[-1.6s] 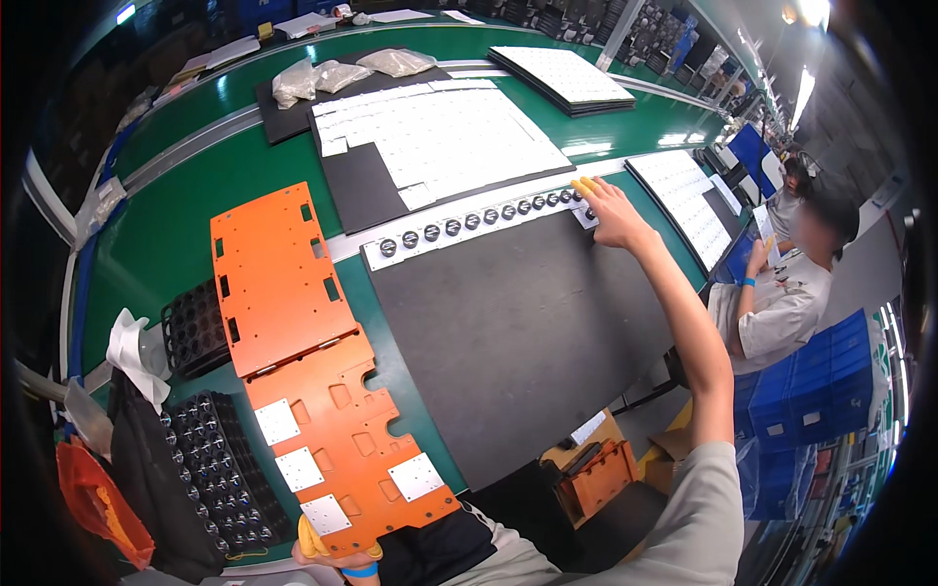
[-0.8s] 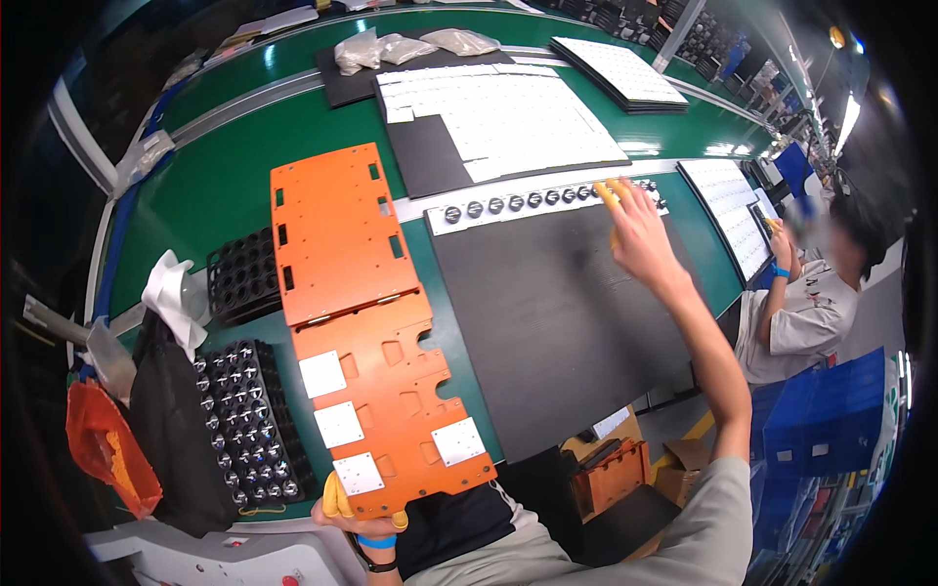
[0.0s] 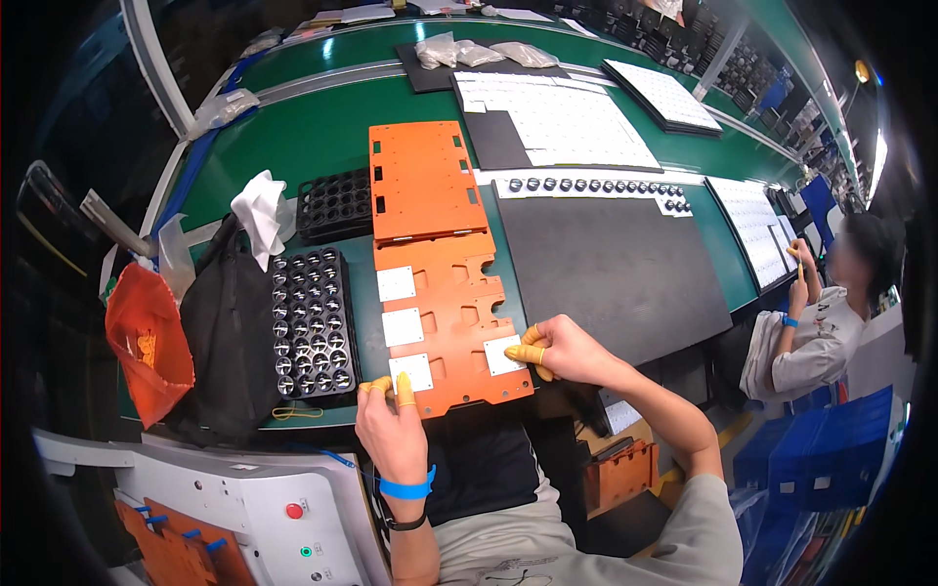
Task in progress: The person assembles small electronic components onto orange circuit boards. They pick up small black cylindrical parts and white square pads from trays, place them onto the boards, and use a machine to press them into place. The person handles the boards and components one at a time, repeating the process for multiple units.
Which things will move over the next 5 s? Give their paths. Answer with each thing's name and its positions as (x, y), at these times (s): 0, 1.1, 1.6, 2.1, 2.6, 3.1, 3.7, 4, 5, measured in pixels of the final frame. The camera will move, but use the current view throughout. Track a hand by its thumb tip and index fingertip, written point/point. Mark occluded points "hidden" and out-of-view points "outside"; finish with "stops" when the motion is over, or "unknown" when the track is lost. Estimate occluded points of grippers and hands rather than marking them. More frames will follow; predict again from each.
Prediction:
white square board with black lens: (504, 355) (624, 273) (629, 268) (660, 211) (659, 203) stops
white square board with black lens: (410, 374) (426, 369) (561, 319) (547, 322) (552, 322) (552, 325) (554, 327) (553, 327) (543, 305)
left hand: (400, 380)/(389, 382) (416, 382)/(406, 386) (545, 336)/(536, 336) (527, 337)/(519, 337) (532, 343)/(521, 339) (530, 347)/(518, 344) (533, 350)/(520, 345) (528, 349)/(518, 348) (518, 329)/(543, 328)
right hand: (511, 350)/(529, 366) (635, 285)/(636, 277) (629, 274)/(638, 266) (658, 220)/(665, 214) (659, 214)/(666, 208) (691, 233)/(687, 228) (678, 228)/(680, 225) (678, 229)/(680, 225) (553, 337)/(565, 299)

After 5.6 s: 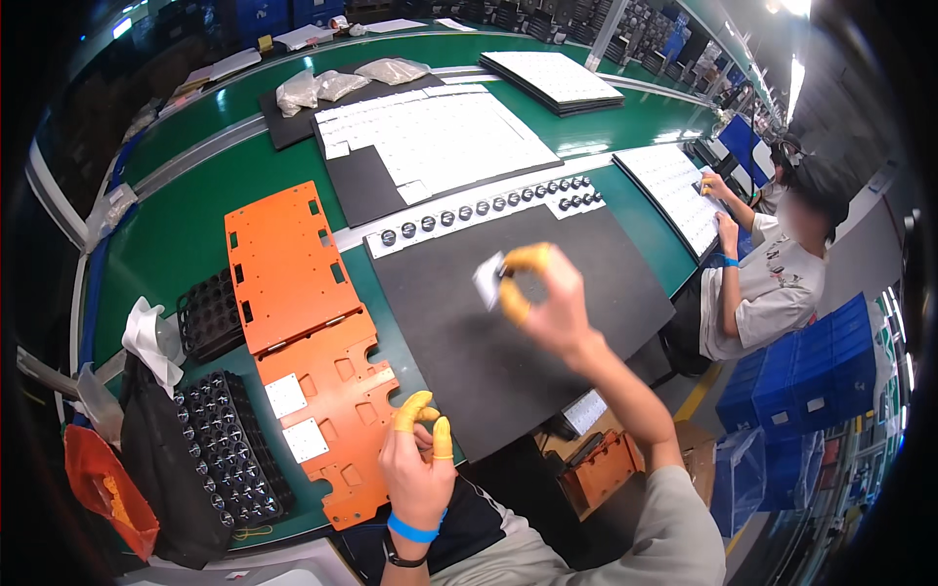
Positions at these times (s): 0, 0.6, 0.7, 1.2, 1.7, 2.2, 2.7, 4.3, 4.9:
white square board with black lens: (492, 278) (554, 216) (553, 214) (556, 213) (550, 223) stops
left hand: (445, 422)/(433, 398) (455, 426)/(449, 408) (455, 427)/(449, 408) (461, 428)/(452, 409) (465, 423)/(459, 411) (476, 430)/(466, 414) (486, 432)/(468, 428) (480, 426)/(466, 408) (480, 429)/(464, 422)
right hand: (512, 287)/(518, 267) (558, 216)/(561, 203) (558, 215)/(562, 203) (559, 214)/(564, 201) (436, 290)/(438, 278) (316, 416)/(316, 409) (332, 424)/(330, 424) (321, 417)/(321, 417) (315, 410)/(317, 412)

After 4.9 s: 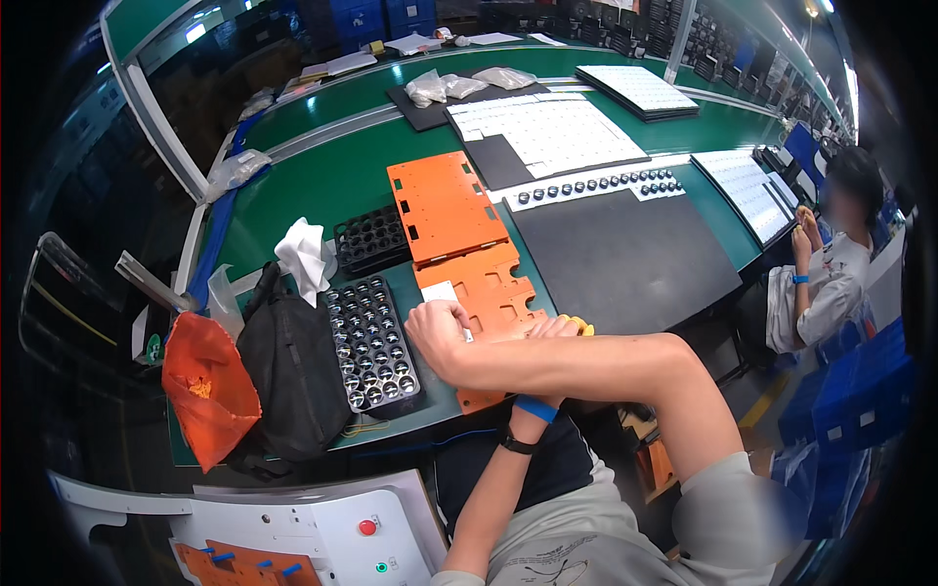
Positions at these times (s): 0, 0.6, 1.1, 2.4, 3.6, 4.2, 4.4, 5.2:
white square board with black lens: (438, 294) (458, 278) (474, 264) (632, 198) (632, 190) stops
white square board with black lens: (465, 334) (465, 334) (465, 334) (465, 334) (443, 335) hidden hidden (620, 205)
left hand: (590, 339)/(577, 335) (592, 343)/(585, 333) (578, 339)/(572, 336) (580, 349)/(576, 344) (582, 359)/(576, 339) (582, 350)/(575, 333) stops
right hand: (446, 331)/(448, 331) (441, 312)/(446, 312) (489, 266)/(504, 268) (632, 202)/(640, 195) (448, 358)/(463, 342) (444, 344)/(453, 343) (469, 311)/(478, 309) (620, 212)/(628, 198)

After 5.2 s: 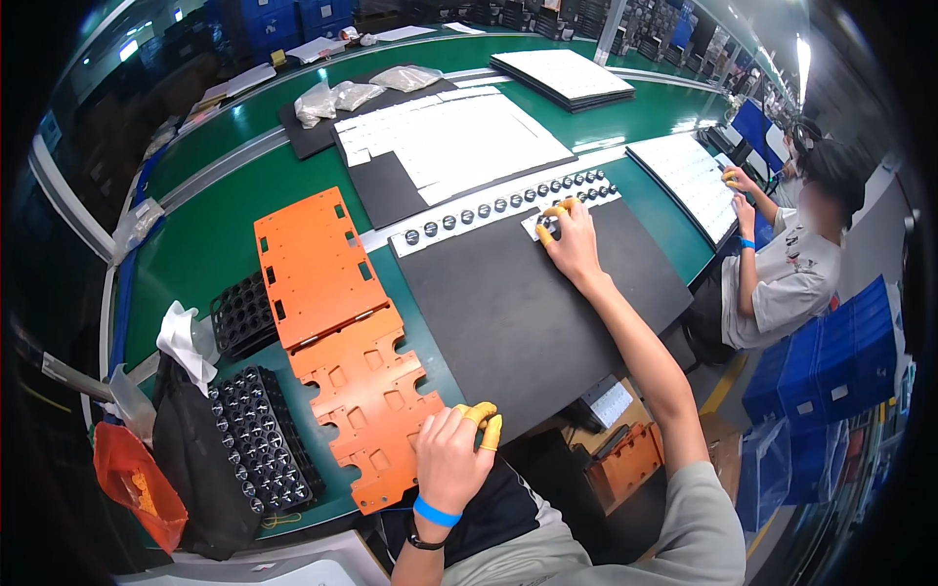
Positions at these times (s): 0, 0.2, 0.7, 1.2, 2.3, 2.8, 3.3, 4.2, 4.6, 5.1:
right hand: (541, 229)/(551, 212) (546, 222)/(554, 206) (544, 217)/(550, 204) (529, 206)/(533, 202) (528, 204)/(532, 203) (537, 201)/(539, 202) (572, 297)/(574, 293) (562, 212)/(560, 196) (546, 220)/(544, 203) (535, 209)/(524, 182)

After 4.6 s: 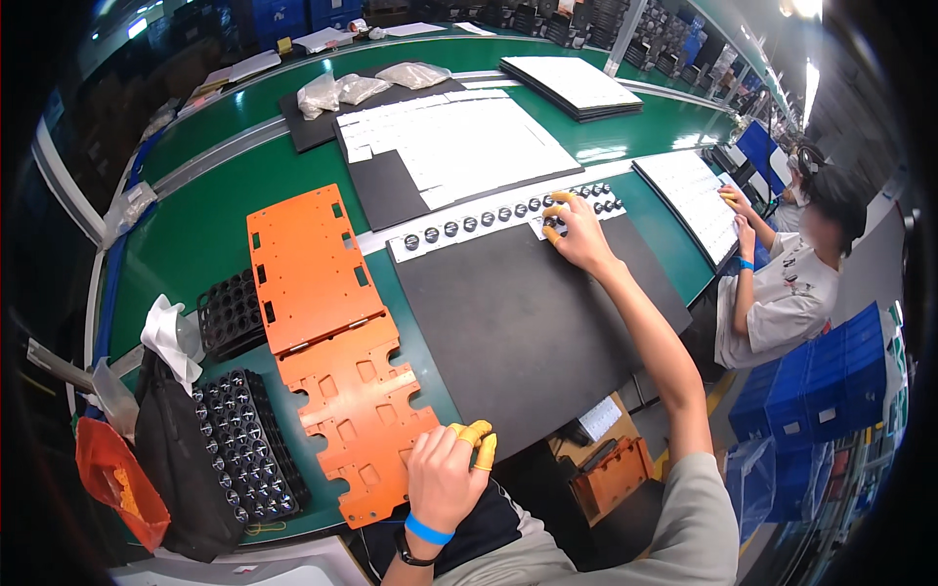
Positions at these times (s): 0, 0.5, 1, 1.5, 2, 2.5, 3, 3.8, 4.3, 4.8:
left hand: (490, 441)/(483, 433) (488, 440)/(481, 432) (488, 439)/(481, 431) (490, 443)/(482, 432) (506, 450)/(492, 440) (503, 453)/(496, 436) (497, 454)/(490, 438) (499, 458)/(492, 442) (499, 461)/(491, 447) (501, 465)/(494, 451)
right hand: (549, 231)/(547, 214) (538, 219)/(528, 191) (536, 215)/(519, 204) (527, 208)/(508, 192) (394, 180)/(388, 158) (340, 163)/(362, 130) (347, 160)/(353, 134) (345, 152)/(351, 142) stops

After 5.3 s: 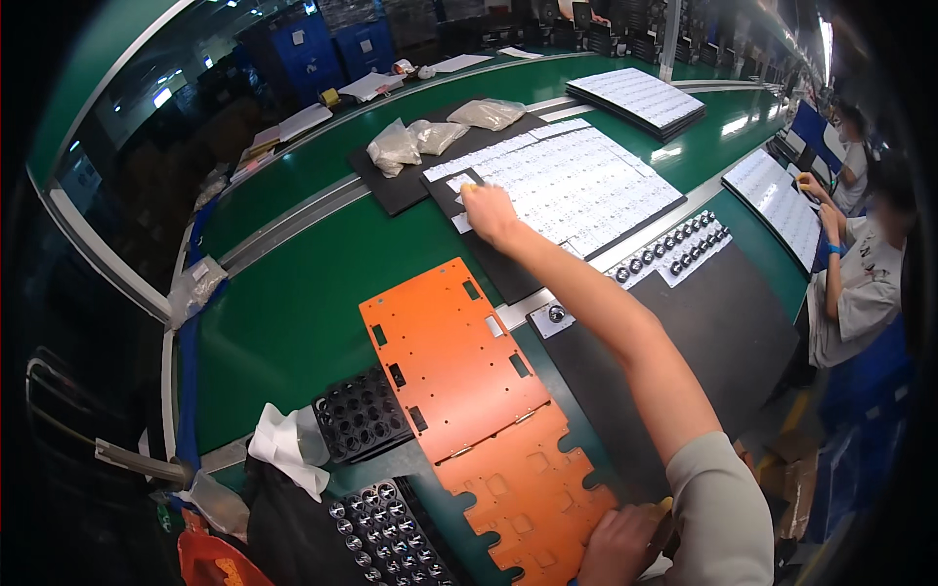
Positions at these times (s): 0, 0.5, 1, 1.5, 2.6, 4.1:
small bunch of white square plates: (467, 204) (455, 223) (461, 205) (489, 187) (544, 555) (544, 543)
left hand: (670, 524)/(664, 515) (663, 521)/(660, 512) (666, 520)/(660, 515) (665, 518)/(659, 505) (500, 532)/(522, 501) (519, 535)/(541, 517)
right hand: (470, 201)/(469, 196) (455, 234)/(459, 214) (466, 215)/(465, 211) (501, 184)/(497, 181) (540, 581)/(515, 560) (446, 213)/(466, 196)

